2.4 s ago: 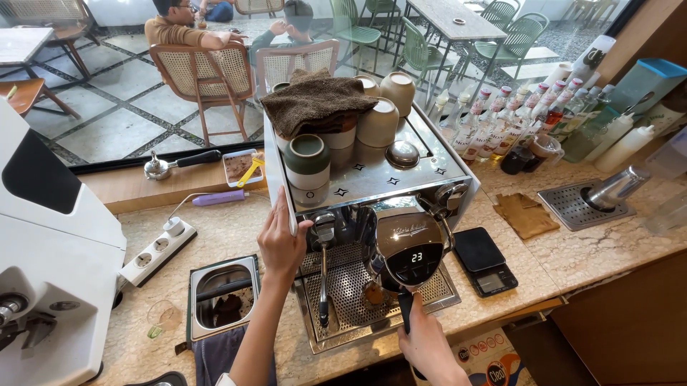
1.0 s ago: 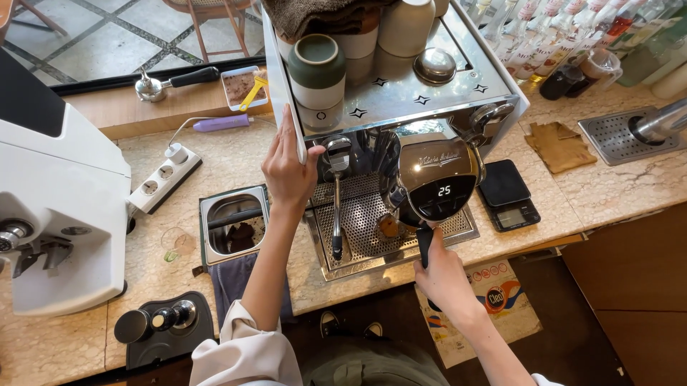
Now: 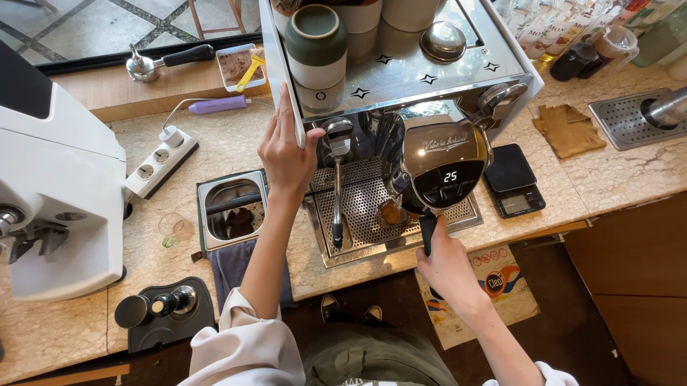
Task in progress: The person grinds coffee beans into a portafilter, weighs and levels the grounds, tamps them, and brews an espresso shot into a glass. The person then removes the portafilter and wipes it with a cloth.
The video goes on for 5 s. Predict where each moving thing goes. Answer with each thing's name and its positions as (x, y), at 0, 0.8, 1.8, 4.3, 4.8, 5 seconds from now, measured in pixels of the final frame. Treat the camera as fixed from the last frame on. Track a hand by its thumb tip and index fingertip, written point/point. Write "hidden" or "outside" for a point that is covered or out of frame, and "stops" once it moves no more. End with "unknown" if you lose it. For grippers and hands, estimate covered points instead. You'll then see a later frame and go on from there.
clear espresso shot glass: (391, 213) (391, 213) (393, 213) outside outside outside
left hand: (328, 132)/(289, 88) (381, 279)/(381, 272) (399, 225)/(380, 197) outside (9, 364)/outside (20, 356)/outside
right hand: (419, 252)/(435, 222) (442, 241)/(442, 222) (424, 219)/(428, 210) unknown

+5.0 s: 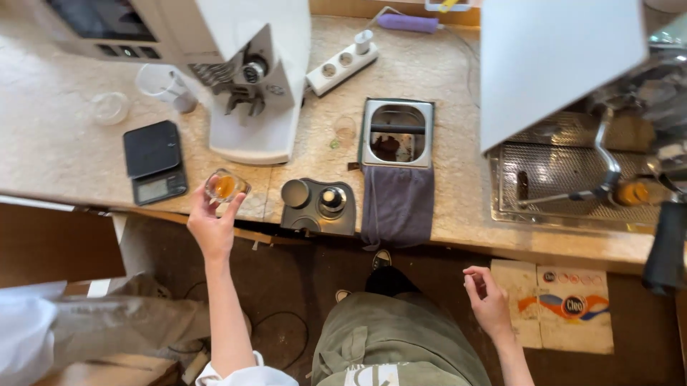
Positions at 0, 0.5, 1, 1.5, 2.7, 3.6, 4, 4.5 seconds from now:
clear espresso shot glass: (224, 187) (300, 196) (426, 216) (460, 229) (459, 215) (470, 224) (432, 219) (377, 234)
clear espresso shot glass: (630, 193) (630, 193) (630, 193) (617, 193) outside outside outside (678, 199)
left hand: (241, 194)/(215, 177) (312, 209)/(292, 183) (431, 229)/(410, 203) (466, 238)/(442, 215) (465, 220)/(440, 210) (477, 226)/(449, 219) (442, 221)/(415, 214) (389, 234)/(361, 231)
right hand: (467, 280)/(466, 276) (597, 320)/(598, 314) (646, 227)/outside (626, 206)/(652, 181) outside outside outside (670, 209)/outside

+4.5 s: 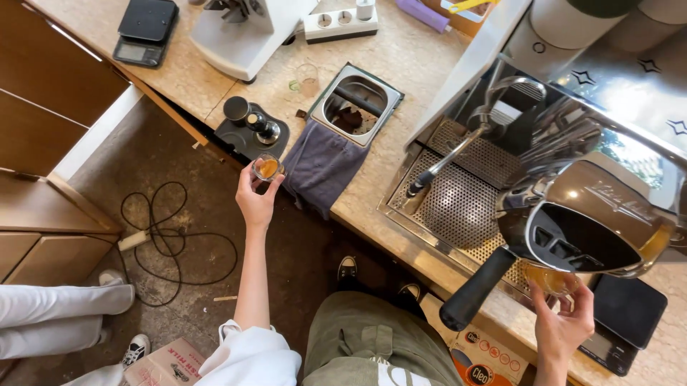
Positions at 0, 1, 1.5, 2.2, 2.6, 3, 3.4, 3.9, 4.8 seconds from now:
clear espresso shot glass: (266, 168) (196, 96) (197, 89) (202, 86) stops
clear espresso shot glass: (547, 278) hidden hidden hidden hidden (562, 269) stops
left hand: (280, 176)/(258, 161) (211, 99)/(185, 92) (211, 91)/(183, 77) (209, 99)/(158, 90) (209, 131)/(160, 137) (245, 197)/(209, 207) (293, 255)/(261, 263) (298, 287)/(271, 292) (311, 265)/(290, 259)
right hand: (534, 283)/(567, 277) (534, 284)/(569, 279) (536, 293)/(549, 295) outside outside outside outside outside outside

